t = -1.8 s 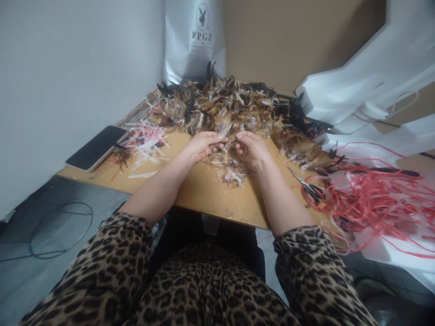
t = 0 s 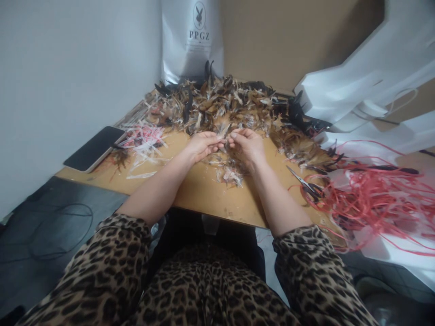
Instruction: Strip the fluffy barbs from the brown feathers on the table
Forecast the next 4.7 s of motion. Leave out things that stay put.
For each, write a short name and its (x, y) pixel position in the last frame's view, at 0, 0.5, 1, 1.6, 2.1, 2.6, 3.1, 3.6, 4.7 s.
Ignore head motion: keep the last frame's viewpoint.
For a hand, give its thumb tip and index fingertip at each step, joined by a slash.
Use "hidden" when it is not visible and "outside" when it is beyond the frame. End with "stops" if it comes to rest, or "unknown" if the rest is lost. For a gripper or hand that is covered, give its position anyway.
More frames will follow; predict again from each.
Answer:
bunch of brown feathers: (223, 130) (225, 131) (226, 132) (217, 121) (214, 118) (213, 119) (224, 128) (223, 129) (220, 123)
left hand: (223, 138)/(223, 140) (226, 142)/(225, 143) (226, 141)/(225, 144) (219, 131)/(217, 135) (217, 129)/(214, 132) (214, 130)/(214, 130) (224, 140)/(220, 141) (223, 139)/(220, 139) (222, 134)/(220, 137)
right hand: (229, 133)/(233, 133) (226, 135)/(232, 136) (226, 136)/(230, 140) (221, 153)/(220, 155) (221, 158)/(220, 161) (223, 143)/(225, 145) (233, 130)/(238, 134) (233, 130)/(237, 135) (231, 137)/(235, 141)

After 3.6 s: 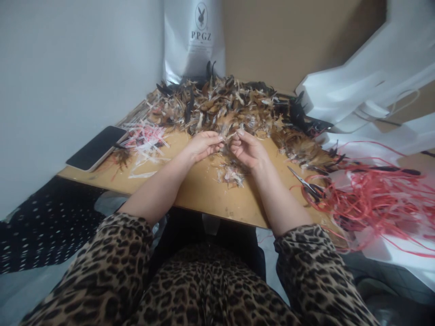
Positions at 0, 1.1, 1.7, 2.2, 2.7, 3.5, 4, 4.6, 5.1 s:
bunch of brown feathers: (225, 129) (222, 123) (226, 131) (226, 132) (227, 132) (225, 128) (209, 112) (209, 110) (226, 126)
left hand: (224, 139)/(222, 139) (224, 134)/(221, 137) (227, 140)/(227, 142) (228, 141)/(225, 145) (229, 142)/(227, 145) (227, 139)/(225, 139) (209, 123)/(210, 122) (211, 123)/(212, 124) (224, 138)/(222, 140)
right hand: (235, 130)/(239, 135) (233, 137)/(237, 141) (228, 135)/(234, 141) (228, 134)/(230, 139) (227, 135)/(231, 140) (225, 141)/(227, 141) (219, 150)/(217, 151) (220, 154)/(220, 155) (226, 149)/(228, 150)

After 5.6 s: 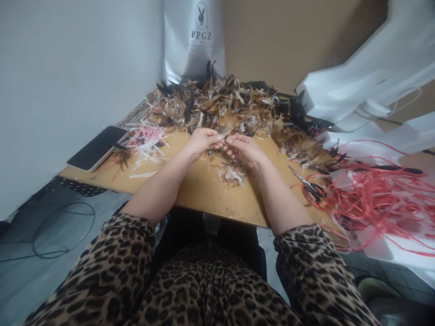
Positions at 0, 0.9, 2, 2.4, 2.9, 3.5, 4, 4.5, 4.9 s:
bunch of brown feathers: (228, 127) (229, 131) (230, 131) (218, 122) (220, 121) (222, 127) stops
right hand: (225, 141)/(227, 143) (230, 140)/(232, 143) (226, 135)/(232, 141) (233, 136)/(232, 138) (230, 141)/(230, 144) (233, 131)/(236, 136) (228, 134)/(230, 137) stops

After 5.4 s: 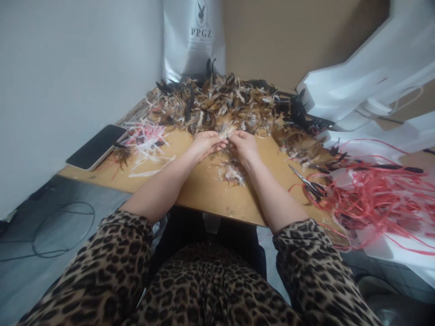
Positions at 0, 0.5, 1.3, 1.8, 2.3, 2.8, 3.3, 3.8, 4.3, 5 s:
left hand: (226, 137)/(224, 139) (225, 137)/(224, 140) (224, 136)/(223, 138) (224, 135)/(221, 138) (223, 134)/(219, 137) (226, 136)/(224, 139) (228, 141)/(228, 144) (227, 144)/(228, 148) stops
right hand: (226, 133)/(230, 138) (225, 133)/(230, 139) (225, 134)/(228, 138) (224, 135)/(228, 141) (222, 135)/(224, 140) (226, 132)/(230, 138) (227, 136)/(231, 139) (225, 136)/(233, 145) (224, 140)/(234, 145) (224, 137)/(234, 142)

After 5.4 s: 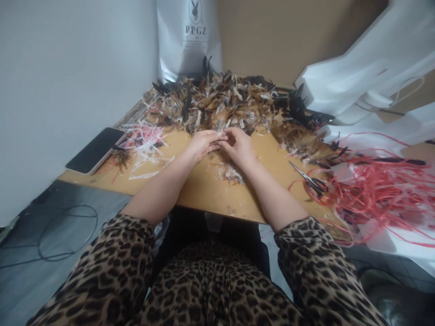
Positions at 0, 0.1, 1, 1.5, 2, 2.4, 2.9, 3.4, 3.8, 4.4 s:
bunch of brown feathers: (222, 123) (221, 123) (211, 116) (211, 113) (211, 113) (217, 111) (221, 119) (222, 121) (224, 124) (227, 125)
left hand: (224, 133)/(223, 136) (225, 134)/(224, 136) (216, 127)/(217, 129) (215, 125)/(216, 127) (215, 124)/(215, 127) (221, 126)/(216, 133) (224, 132)/(223, 134) (222, 133)/(223, 135) (226, 134)/(225, 139) (227, 136)/(224, 141)
right hand: (220, 141)/(222, 135) (221, 141)/(222, 137) (236, 136)/(234, 136) (228, 131)/(223, 124) (233, 123)/(233, 126) (237, 121)/(242, 127) (231, 127)/(235, 130) (227, 129)/(232, 135) stops

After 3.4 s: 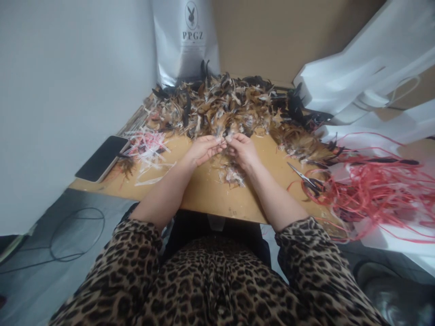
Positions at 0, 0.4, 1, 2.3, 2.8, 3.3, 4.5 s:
right hand: (226, 137)/(231, 141) (226, 136)/(231, 143) (226, 137)/(229, 142) (239, 136)/(238, 137) (226, 138)/(228, 139) (227, 137)/(232, 140) (232, 135)/(234, 137)

